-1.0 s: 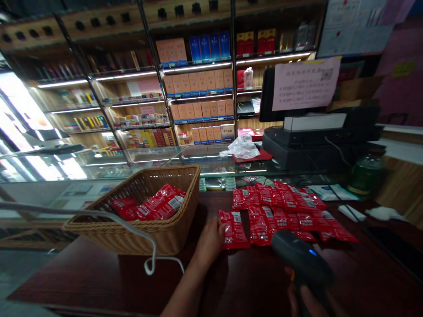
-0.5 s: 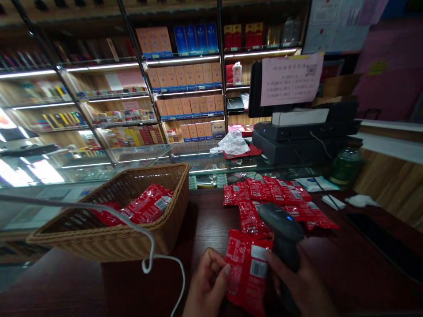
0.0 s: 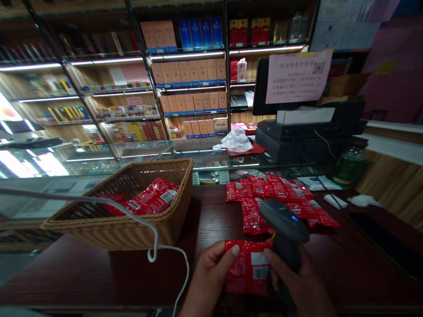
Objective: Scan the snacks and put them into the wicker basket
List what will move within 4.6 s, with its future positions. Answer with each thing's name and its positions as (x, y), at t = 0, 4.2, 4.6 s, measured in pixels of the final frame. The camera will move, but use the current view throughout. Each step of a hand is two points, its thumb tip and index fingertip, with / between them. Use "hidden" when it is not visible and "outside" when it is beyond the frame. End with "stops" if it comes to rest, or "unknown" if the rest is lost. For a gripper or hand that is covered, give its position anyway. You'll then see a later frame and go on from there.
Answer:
black handheld barcode scanner: (284, 225) hidden (304, 219)
red snack packet: (248, 267) (107, 203) (107, 203)
red snack packet: (253, 217) (255, 213) (246, 225)
left hand: (243, 247)/(244, 263) (256, 210)/(249, 212) (245, 218)/(241, 217)

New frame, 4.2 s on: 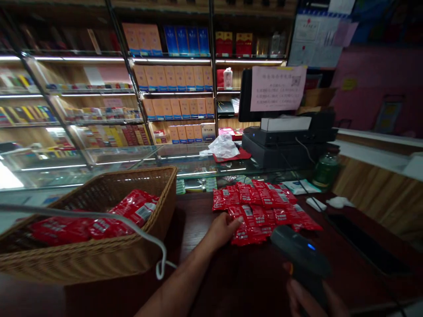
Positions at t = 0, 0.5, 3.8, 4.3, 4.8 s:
black handheld barcode scanner: hidden (291, 229) hidden (305, 221) (286, 215)
red snack packet: (243, 225) (233, 241) (54, 226) stops
red snack packet: hidden hidden (257, 197) (255, 235) (245, 261)
left hand: (244, 221)/(236, 224) (232, 233)/(228, 231) (266, 192)/(260, 191) (245, 223)/(240, 229) (230, 244)/(234, 246)

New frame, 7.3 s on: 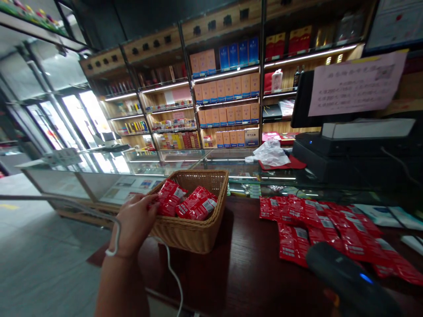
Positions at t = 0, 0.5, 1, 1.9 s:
black handheld barcode scanner: hidden hidden outside (339, 233)
red snack packet: (169, 198) (178, 188) stops
red snack packet: hidden (291, 204) (295, 209) (287, 273)
left hand: (158, 201)/(161, 196) (285, 218)/(288, 213) (292, 207)/(293, 210) (274, 276)/(276, 288)

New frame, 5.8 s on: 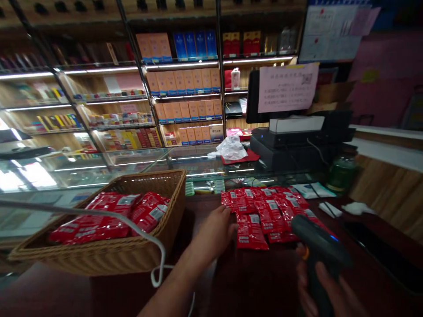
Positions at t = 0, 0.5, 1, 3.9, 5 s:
red snack packet: (241, 200) (237, 212) (232, 227) (163, 179) (165, 194)

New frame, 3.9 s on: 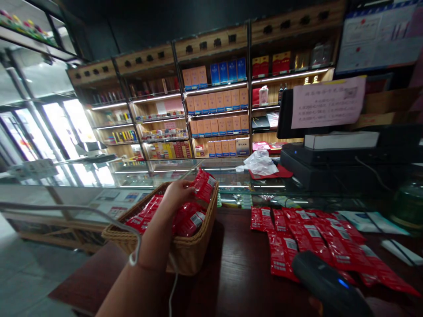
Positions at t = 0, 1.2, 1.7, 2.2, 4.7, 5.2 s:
red snack packet: (204, 187) (202, 201) (202, 201) (202, 201) hidden hidden
red snack packet: (262, 219) (264, 216) (256, 216) (268, 264) (192, 210) (192, 210)
left hand: (196, 188)/(197, 188) (268, 235)/(266, 228) (251, 210)/(248, 210) (257, 254)/(256, 250) (176, 217)/(175, 210) (269, 244)/(270, 245)

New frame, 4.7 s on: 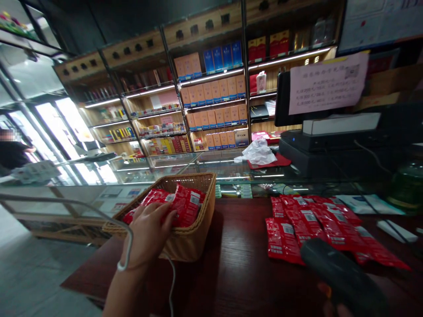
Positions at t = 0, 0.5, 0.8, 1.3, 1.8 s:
black handheld barcode scanner: hidden hidden hidden (343, 245) (365, 247)
red snack packet: (284, 240) (284, 240) (285, 235) (295, 274) (302, 277)
left hand: (171, 209)/(171, 202) (265, 231)/(266, 232) (270, 226)/(267, 230) (272, 250)/(268, 255) (281, 271)/(277, 270)

